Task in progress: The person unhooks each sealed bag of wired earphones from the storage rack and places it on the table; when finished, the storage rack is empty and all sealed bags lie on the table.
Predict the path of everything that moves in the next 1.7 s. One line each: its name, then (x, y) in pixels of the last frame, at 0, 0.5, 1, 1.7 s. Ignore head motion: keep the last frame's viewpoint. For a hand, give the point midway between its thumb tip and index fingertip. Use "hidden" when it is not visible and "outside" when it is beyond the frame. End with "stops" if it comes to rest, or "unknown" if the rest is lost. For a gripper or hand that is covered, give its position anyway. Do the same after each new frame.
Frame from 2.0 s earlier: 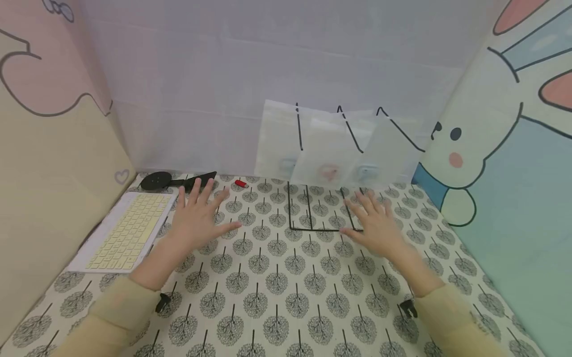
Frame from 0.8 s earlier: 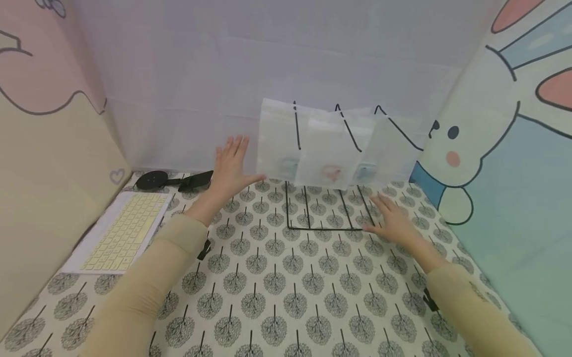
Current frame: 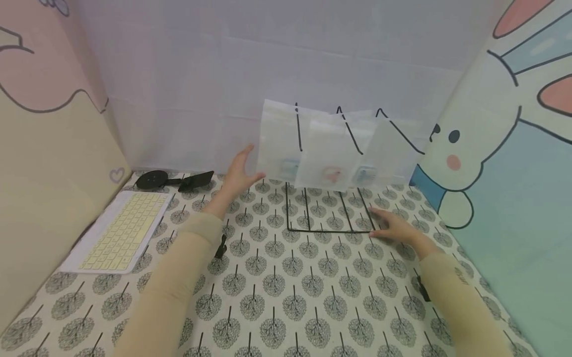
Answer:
left hand: (257, 158) (268, 167) (274, 172) (263, 173)

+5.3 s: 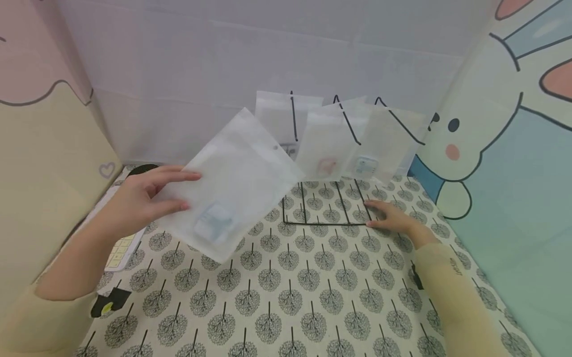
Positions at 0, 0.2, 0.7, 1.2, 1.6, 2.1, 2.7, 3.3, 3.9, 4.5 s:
sealed bag with light blue earphones: (232, 185) (220, 194) (205, 202) (201, 212) (197, 214) (195, 220) (193, 219) (198, 216) stops
left hand: (194, 192) (186, 198) (177, 208) (179, 217) (176, 221) (174, 231) (170, 233) (166, 224) (202, 179) (242, 142)

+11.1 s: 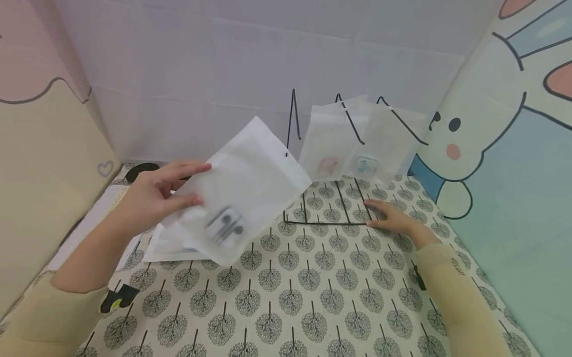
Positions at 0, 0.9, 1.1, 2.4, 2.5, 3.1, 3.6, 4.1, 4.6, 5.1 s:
sealed bag with white and dark gray earphones: (240, 190) (202, 242) (195, 254) (176, 297) (176, 298) (175, 299) (175, 304) (181, 302) stops
left hand: (203, 185) (163, 237) (158, 246) (148, 297) (149, 300) (142, 310) (138, 319) (136, 308) (170, 244) (219, 201)

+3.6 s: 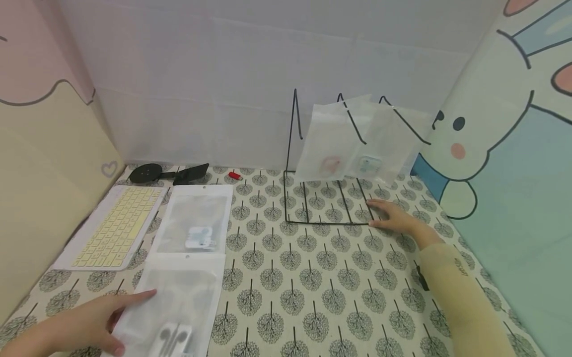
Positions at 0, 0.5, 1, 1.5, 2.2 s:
left hand: (141, 319) (139, 308) (171, 245) (220, 202) (292, 158)

